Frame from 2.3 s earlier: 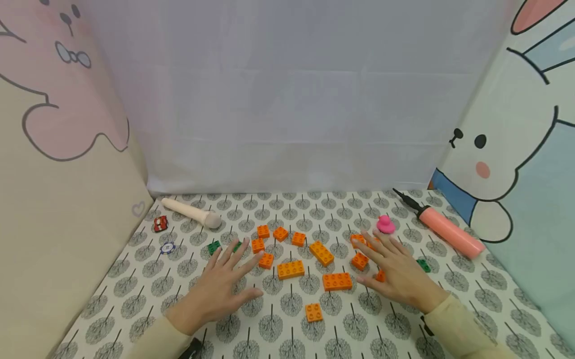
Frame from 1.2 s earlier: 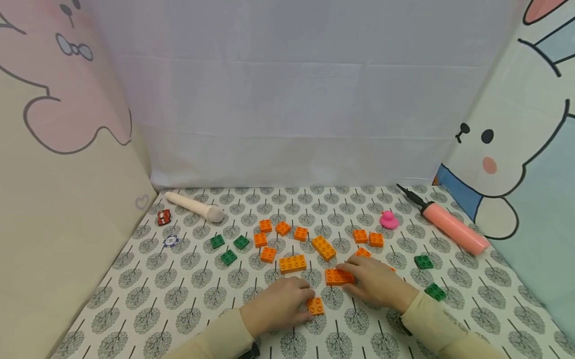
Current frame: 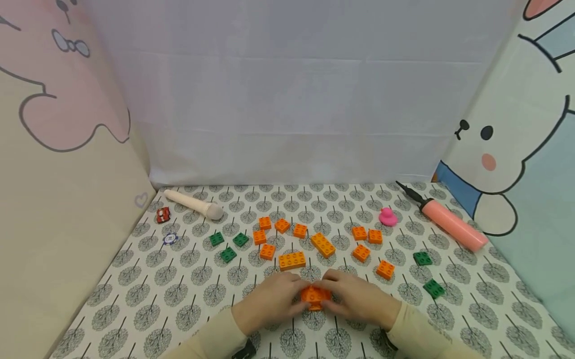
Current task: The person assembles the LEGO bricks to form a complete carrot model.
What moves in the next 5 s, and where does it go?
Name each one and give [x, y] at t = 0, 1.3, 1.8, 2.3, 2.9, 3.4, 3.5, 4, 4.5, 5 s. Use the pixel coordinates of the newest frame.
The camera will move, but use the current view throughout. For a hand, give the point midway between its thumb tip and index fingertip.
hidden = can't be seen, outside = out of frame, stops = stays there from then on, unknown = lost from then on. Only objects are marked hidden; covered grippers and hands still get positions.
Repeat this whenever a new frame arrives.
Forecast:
long light orange brick: [323, 244] [323, 244] [323, 244] [320, 243] [323, 242] [344, 270] [344, 276] [332, 291] stops
right hand: [314, 296] [315, 299] [315, 285] [316, 240] [317, 239] [337, 268] [336, 275] [327, 292] stops

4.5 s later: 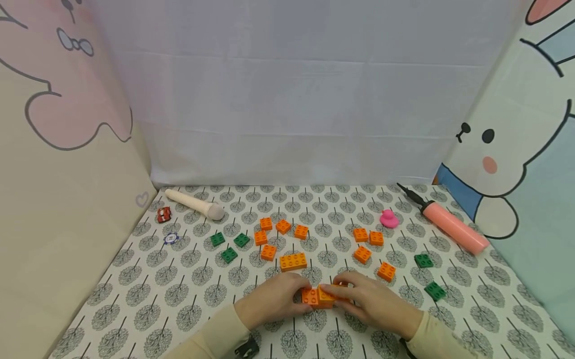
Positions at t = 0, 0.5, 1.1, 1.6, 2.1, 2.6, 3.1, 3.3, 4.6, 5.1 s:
long light orange brick: [293, 261] [293, 261] [293, 261] [295, 262] [294, 265] [297, 288] [303, 292] stops
left hand: [311, 301] [311, 301] [303, 278] [296, 264] [295, 266] [297, 291] [304, 294] stops
right hand: [326, 296] [326, 296] [326, 296] [326, 296] [326, 296] [328, 292] [328, 292] [328, 291] [333, 290] [377, 273]

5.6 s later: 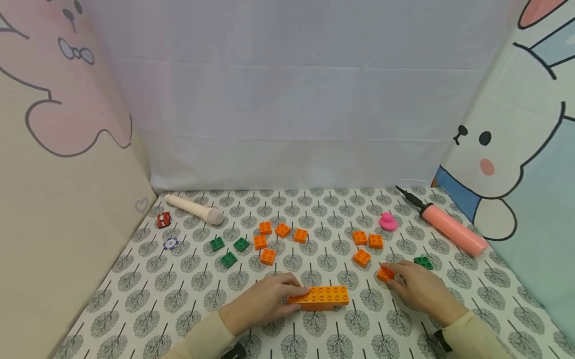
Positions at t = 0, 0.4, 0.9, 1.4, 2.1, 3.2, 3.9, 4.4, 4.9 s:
orange square brick: [385, 273] [366, 278] [345, 292] stops
orange square brick: [362, 258] [362, 258] [362, 258] [362, 258] [362, 258] [362, 258] [362, 257] [357, 253] [334, 272]
right hand: [382, 274] [364, 278] [342, 291] [339, 290] [340, 292] [351, 263] [355, 257] [353, 251] [330, 270]

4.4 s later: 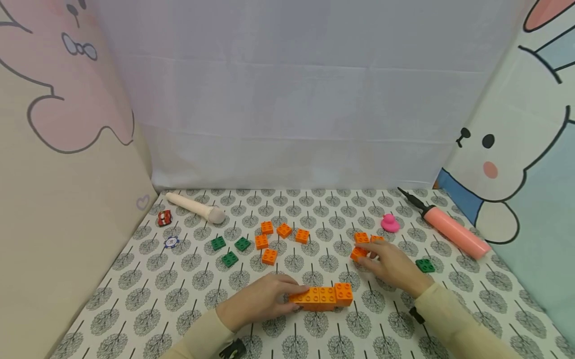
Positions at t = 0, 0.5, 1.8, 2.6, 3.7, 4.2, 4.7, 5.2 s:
orange square brick: [358, 254] [337, 273] [327, 293] stops
orange square brick: [270, 256] [270, 256] [270, 256] [270, 256] [270, 256] [270, 258] [270, 257] [279, 266]
left hand: [304, 299] [303, 299] [304, 299] [303, 299] [295, 279] [276, 259] [273, 259] [282, 265]
right hand: [355, 252] [332, 271] [324, 292] [323, 294] [338, 291] stops

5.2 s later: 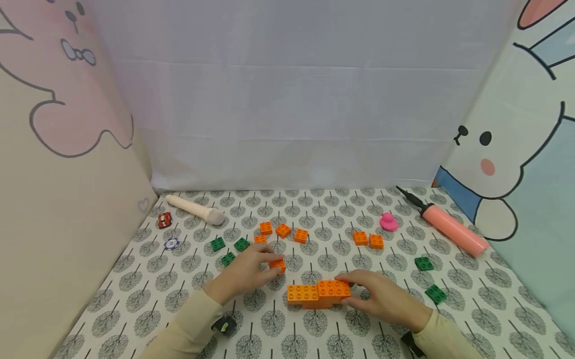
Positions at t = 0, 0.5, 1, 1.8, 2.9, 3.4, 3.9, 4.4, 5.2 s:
orange square brick: [278, 265] [299, 281] [309, 290] stops
orange square brick: [261, 239] [261, 239] [261, 239] [261, 239] [261, 239] [260, 242] [261, 244] [274, 259] [293, 289]
left hand: [281, 264] [304, 282] [311, 290] [313, 291] [288, 263] [264, 242] [262, 244] [273, 261] [293, 292]

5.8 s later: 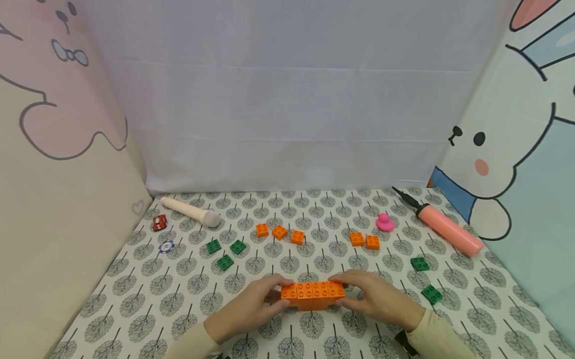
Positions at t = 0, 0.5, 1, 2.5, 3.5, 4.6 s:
orange square brick: [372, 242] [372, 242] [372, 242] [372, 242] [339, 269] [331, 285]
right hand: [330, 290] [331, 290] [330, 290] [369, 244] [336, 270] [327, 288]

